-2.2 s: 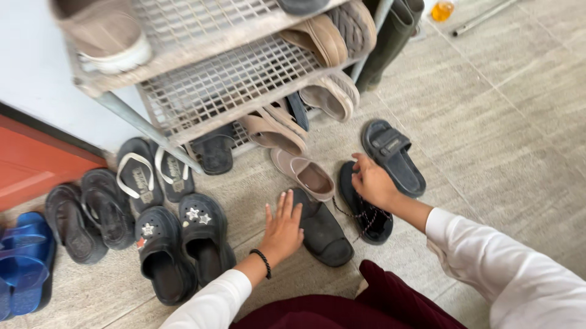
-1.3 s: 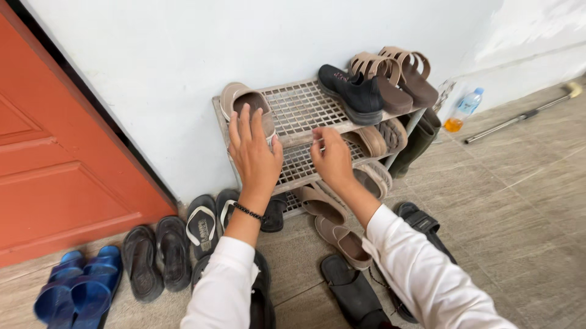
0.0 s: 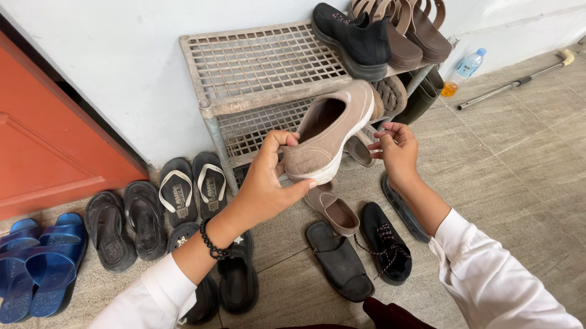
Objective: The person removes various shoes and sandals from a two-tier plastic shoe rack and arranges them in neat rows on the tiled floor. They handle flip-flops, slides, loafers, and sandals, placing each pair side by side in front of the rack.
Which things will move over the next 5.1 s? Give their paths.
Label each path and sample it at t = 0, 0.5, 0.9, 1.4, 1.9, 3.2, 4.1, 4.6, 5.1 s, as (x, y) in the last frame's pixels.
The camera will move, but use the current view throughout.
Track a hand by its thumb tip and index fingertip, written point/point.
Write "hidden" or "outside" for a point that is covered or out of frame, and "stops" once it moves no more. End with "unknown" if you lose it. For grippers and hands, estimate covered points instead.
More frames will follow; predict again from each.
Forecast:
beige loafer: (330, 130) (311, 213) (283, 210) (275, 211) (268, 227) (266, 226) (273, 230) stops
beige loafer: (331, 209) (331, 209) (330, 204) (329, 201) (296, 222) stops
left hand: (316, 183)/(298, 143) (306, 245)/(306, 212) (287, 242)/(284, 221) (278, 252)/(281, 232) (259, 266)/(258, 265) (281, 268)/(280, 265) (252, 307)/(264, 259) (248, 281)/(254, 247) (263, 276)/(264, 226)
right hand: (384, 134)/(384, 127) (378, 183)/(379, 176) (365, 227)/(354, 211) (356, 226)/(360, 223) (302, 259)/(302, 258) (301, 261)/(307, 254) (300, 265)/(306, 251) (301, 260)/(307, 249) (307, 256)/(308, 240)

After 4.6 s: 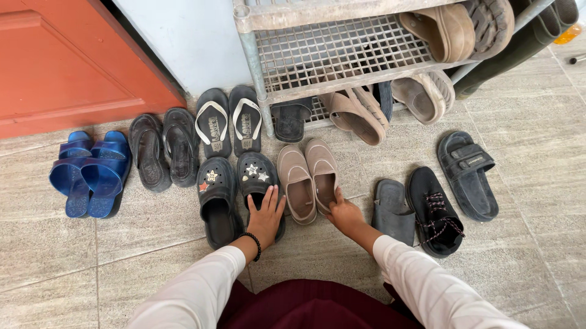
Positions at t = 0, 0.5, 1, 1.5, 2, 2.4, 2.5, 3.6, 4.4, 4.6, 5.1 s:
beige loafer: (323, 175) (324, 178) (342, 187) stops
black lace-up sneaker: outside outside outside outside outside outside (584, 98) (541, 204) (429, 152) (373, 157) (315, 194)
black lace-up sneaker: (435, 211) (435, 211) (435, 211) (435, 211) (435, 211) (435, 211) (435, 211) (448, 225) (369, 218) (299, 218) (139, 234)
left hand: (272, 228)/(282, 197) (286, 227)/(294, 179) (327, 175)/(329, 134) (340, 133)/(337, 90) (365, 118)/(363, 90) (368, 146)/(370, 127) (374, 162)/(379, 144) (451, 264)/(447, 252) (363, 217)/(362, 201) (295, 224)/(285, 202) (149, 247)/(130, 219)
right hand: (327, 218)/(335, 209) (334, 216)/(338, 201) (408, 122)/(411, 112) (460, 11)/outside (506, 12)/outside outside outside (559, 259)/(571, 237) (433, 174)/(447, 143) (384, 183)/(390, 150) (333, 218)/(321, 183)

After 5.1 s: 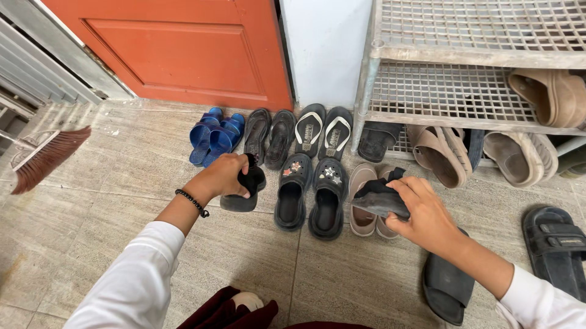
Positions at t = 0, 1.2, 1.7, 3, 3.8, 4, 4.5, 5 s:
black lace-up sneaker: (380, 196) (264, 193) (264, 203) (257, 203) stops
black lace-up sneaker: (244, 185) (228, 194) (234, 201) stops
beige strappy sandal with brown sole: outside outside outside outside outside outside outside (581, 75)
left hand: (246, 196)/(242, 173) (216, 224)/(220, 207) (223, 221)/(235, 205) (308, 217)/(310, 210) (421, 187)/(424, 174) (444, 168)/(443, 152) (345, 190)/(338, 177) (353, 190)/(348, 175)
right hand: (391, 216)/(389, 185) (257, 222)/(244, 207) (255, 239)/(249, 228) (378, 230)/(371, 215) (554, 163)/(571, 154) outside (580, 50)/outside (583, 80)/outside

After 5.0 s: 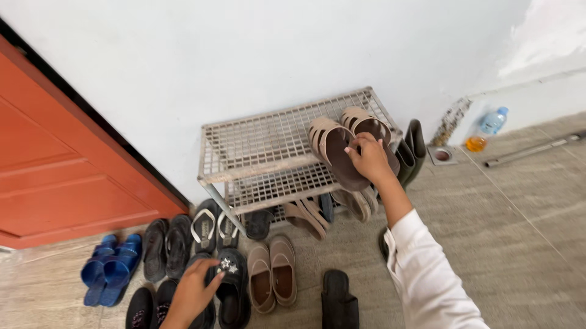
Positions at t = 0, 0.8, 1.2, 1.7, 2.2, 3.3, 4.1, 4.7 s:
beige strappy sandal with brown sole: (337, 152) (325, 308) (325, 308) (333, 305) (340, 313) (316, 314) (305, 328) (257, 312)
beige strappy sandal with brown sole: (371, 133) (388, 281) (372, 280) (372, 280) (372, 280) (372, 280) (368, 275) (366, 276)
left hand: (222, 275)/(217, 262) outside/(275, 320) outside/(260, 319) outside/(269, 317) (275, 320)/(266, 299) (316, 320)/(309, 298) (296, 327)/(290, 313) (248, 314)/(243, 299)
right hand: (347, 150)/(353, 148) (357, 273)/(358, 269) (363, 295)/(361, 287) (359, 299)/(345, 279) (358, 296)/(355, 289) (329, 304)/(332, 300) (386, 262)/(389, 255) (373, 264)/(391, 258)

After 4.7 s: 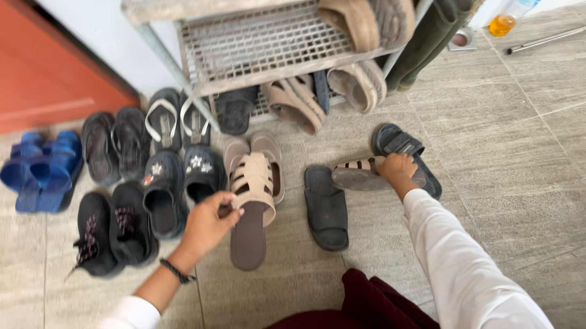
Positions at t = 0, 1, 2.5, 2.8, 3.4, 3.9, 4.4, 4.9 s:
beige strappy sandal with brown sole: (251, 208) (133, 239) (32, 262) stops
beige strappy sandal with brown sole: (368, 175) (233, 195) (128, 230) (129, 245) (101, 238) (62, 249) (76, 242) (78, 233)
left hand: (240, 212)/(233, 198) (102, 237)/(101, 228) (68, 242)/(71, 234) (116, 221)/(121, 205) (113, 226)/(104, 209) (44, 244)/(43, 237) (72, 247)/(67, 244) (95, 246)/(74, 235)
right hand: (374, 163)/(394, 158) (258, 190)/(273, 181) (138, 218)/(147, 213) (143, 217)/(144, 211) (138, 232)/(122, 222) (158, 228)/(150, 215) (190, 225)/(187, 212) (191, 224)/(186, 210)

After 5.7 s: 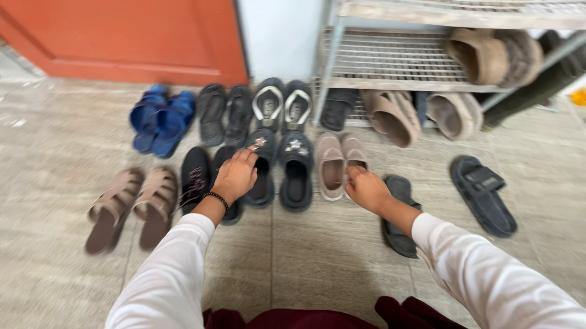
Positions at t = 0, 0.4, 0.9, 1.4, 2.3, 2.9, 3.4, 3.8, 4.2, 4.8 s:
tan double-strap slide: (477, 56) (477, 56) (477, 56) (477, 56) (453, 112) (387, 161) (329, 177) (331, 164) (371, 146) (390, 149)
left hand: (255, 170)/(255, 157) (331, 191)/(336, 177) (349, 195)/(350, 181) (343, 191)/(342, 174) (353, 194)/(350, 176) (382, 163)/(353, 138) (315, 164)/(310, 155) (327, 149)/(328, 136) (369, 145)/(362, 121) (379, 152)/(377, 123)
right hand: (350, 183)/(349, 174) (436, 187)/(441, 181) (457, 168)/(464, 166) (476, 95)/(519, 84) (454, 146)/(475, 147) (407, 192)/(425, 184) (361, 195)/(386, 192) (429, 190)/(450, 183) (481, 147)/(503, 140) (483, 116)/(505, 109)

